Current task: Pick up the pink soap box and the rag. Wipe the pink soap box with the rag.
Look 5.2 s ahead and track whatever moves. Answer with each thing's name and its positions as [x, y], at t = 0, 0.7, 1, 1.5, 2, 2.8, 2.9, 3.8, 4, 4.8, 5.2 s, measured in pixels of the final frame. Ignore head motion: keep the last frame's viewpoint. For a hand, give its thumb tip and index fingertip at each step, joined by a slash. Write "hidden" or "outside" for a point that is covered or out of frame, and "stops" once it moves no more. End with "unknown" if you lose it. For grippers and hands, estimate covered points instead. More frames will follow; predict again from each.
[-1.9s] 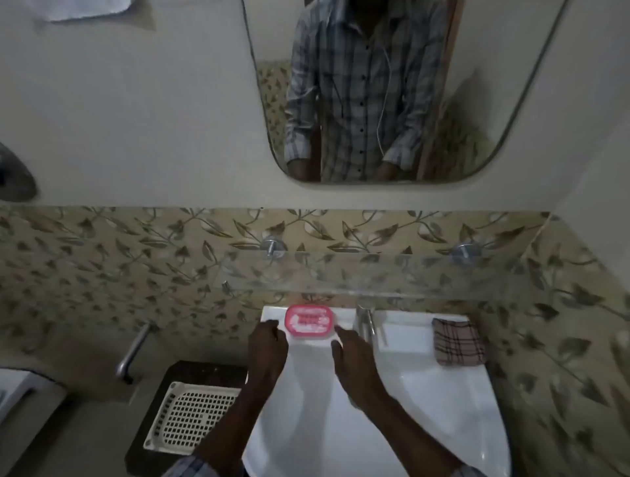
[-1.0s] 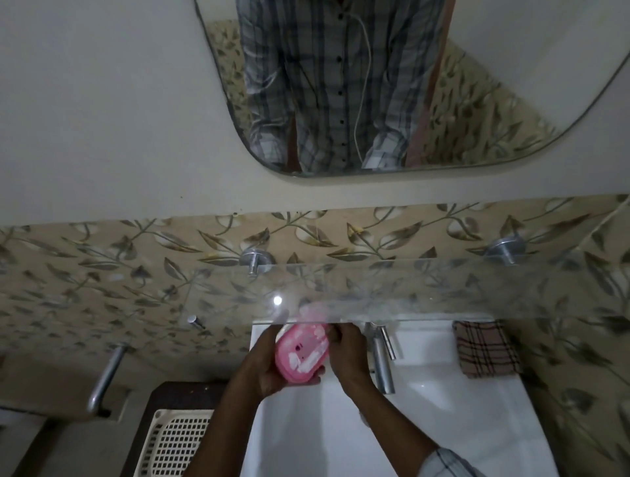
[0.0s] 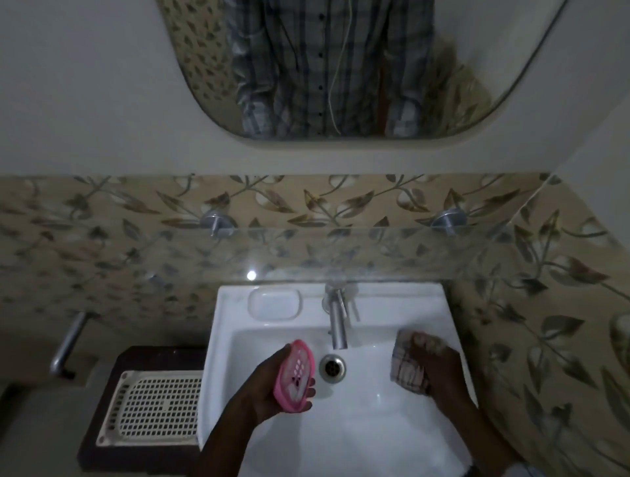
pink soap box: [294, 377] [295, 411] [294, 404] [300, 384] [295, 372] [296, 366] [304, 372] [302, 373] [306, 383] [290, 378] [302, 383]
checkered rag: [413, 361] [325, 399] [320, 406] [318, 390] [320, 373] [304, 368] [317, 358] [304, 371] [320, 370] [336, 378] [317, 370]
left hand: [293, 348]/[311, 378] [293, 374]/[318, 406] [298, 368]/[319, 393] [300, 348]/[321, 372] [296, 339]/[316, 363] [298, 331]/[326, 356] [299, 333]/[327, 357] [300, 342]/[325, 363] [303, 347]/[329, 371] [285, 345]/[315, 368] [292, 351]/[317, 366]
right hand: [400, 360]/[401, 352] [329, 407]/[313, 399] [329, 414]/[313, 411] [312, 399]/[301, 384] [323, 387]/[300, 369] [307, 368]/[297, 351] [314, 372]/[302, 351] [315, 383]/[301, 360] [326, 390]/[304, 368] [339, 368]/[337, 351] [322, 384]/[314, 377]

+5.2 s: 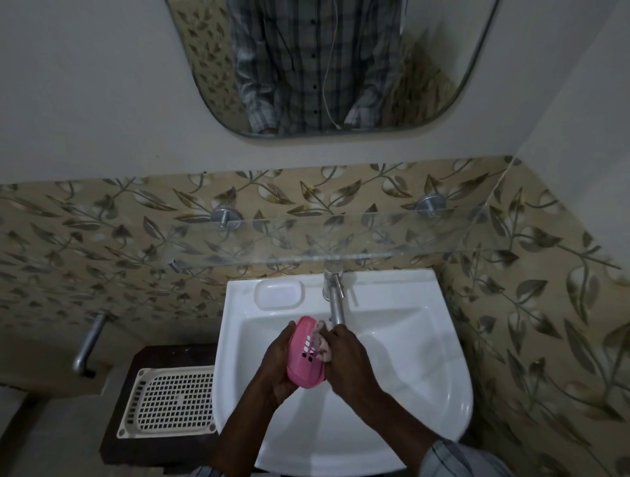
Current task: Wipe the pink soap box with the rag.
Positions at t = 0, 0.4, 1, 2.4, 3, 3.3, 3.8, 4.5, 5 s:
pink soap box: [306, 352] [312, 352] [305, 330] [295, 332] [294, 336] [294, 340] [300, 346] [305, 321] [305, 339]
checkered rag: [320, 344] [333, 346] [310, 369] [331, 357] [308, 337] [311, 334] [317, 338] [306, 355] [306, 341]
left hand: [297, 326]/[320, 338] [297, 326]/[316, 329] [292, 316]/[314, 325] [272, 314]/[301, 320] [287, 315]/[317, 326] [294, 318]/[320, 327] [294, 321]/[318, 335] [293, 320]/[316, 330] unknown
right hand: [324, 353]/[317, 347] [324, 329]/[331, 333] [308, 349]/[308, 342] [324, 348]/[324, 333] [319, 358]/[303, 348] [317, 348]/[306, 339] [316, 353]/[310, 354] [299, 343]/[300, 342] unknown

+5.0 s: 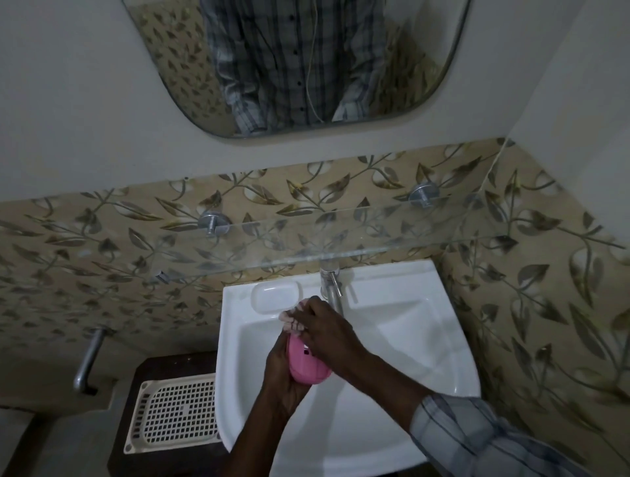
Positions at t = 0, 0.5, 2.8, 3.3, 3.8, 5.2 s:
pink soap box: [305, 342] [306, 364] [291, 334] [289, 336] stops
checkered rag: [305, 344] [304, 330] [295, 357] [299, 356] [304, 361] [323, 335]

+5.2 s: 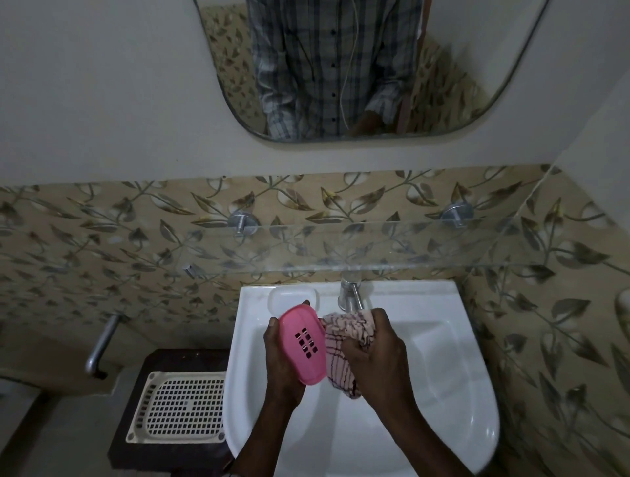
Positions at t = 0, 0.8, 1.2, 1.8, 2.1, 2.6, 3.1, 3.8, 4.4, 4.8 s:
pink soap box: [303, 343] [307, 334] [305, 342] [307, 326] [305, 319] [312, 328] [312, 318] [316, 321] [319, 316] [321, 321]
checkered rag: [345, 347] [331, 348] [317, 329] [330, 330] [332, 326] [328, 309] [376, 314] [332, 351] [337, 341] [343, 344]
left hand: [280, 318]/[312, 309] [289, 314]/[317, 310] [285, 323]/[318, 317] [282, 305]/[316, 299] [279, 299]/[314, 292] [289, 306]/[323, 302] [290, 295]/[325, 291] [299, 296]/[328, 304] [303, 288]/[336, 296] [304, 288]/[336, 302]
right hand: [342, 337]/[354, 319] [328, 355]/[331, 313] [315, 338]/[322, 301] [325, 337]/[331, 306] [330, 340]/[335, 308] [327, 318]/[339, 292] [372, 308]/[373, 289] [352, 346]/[327, 317] [346, 351]/[337, 336] [357, 357]/[341, 352]

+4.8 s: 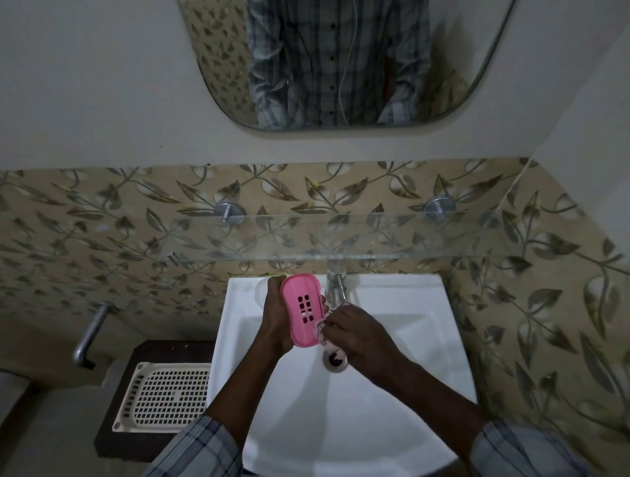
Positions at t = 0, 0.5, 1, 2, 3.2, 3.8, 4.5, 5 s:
pink soap box: [303, 310] [304, 288] [299, 306] [301, 302] [298, 326] [300, 317] [290, 307] [297, 316]
checkered rag: [324, 331] [299, 314] [310, 311] [325, 327] [316, 337] [317, 344] [321, 316] [313, 330]
left hand: [287, 277]/[319, 292] [288, 276]/[314, 289] [283, 283]/[316, 291] [297, 274]/[308, 285] [294, 293]/[319, 307] [280, 297]/[314, 297] [262, 268]/[311, 284] [287, 296]/[319, 297]
right hand: [337, 345]/[321, 340] [324, 335]/[300, 301] [314, 331]/[310, 311] [322, 328]/[326, 311] [316, 337]/[312, 339] [323, 349]/[311, 340] [322, 328]/[310, 321] [328, 332]/[314, 325]

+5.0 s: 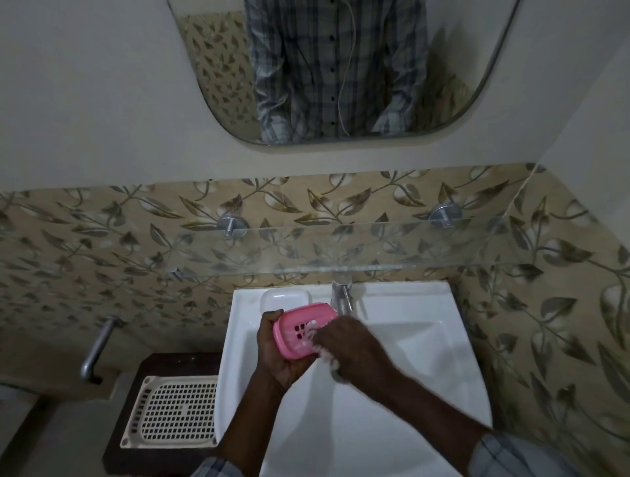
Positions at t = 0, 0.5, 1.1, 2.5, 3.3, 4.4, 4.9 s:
pink soap box: [303, 330] [312, 331] [316, 321] [310, 333] [312, 346] [308, 332] [313, 355]
checkered rag: [320, 344] [316, 354] [310, 341] [318, 358] [317, 326] [310, 345] [315, 340]
left hand: [292, 310]/[325, 310] [300, 312]/[333, 312] [302, 317]/[319, 323] [293, 309]/[324, 318] [299, 316]/[330, 321] [295, 312]/[328, 321] [303, 321]/[336, 332]
right hand: [335, 346]/[321, 339] [331, 358]/[316, 354] [309, 353]/[300, 341] [324, 368]/[307, 353] [309, 334]/[316, 312] [323, 358]/[309, 352] [325, 347]/[313, 338]

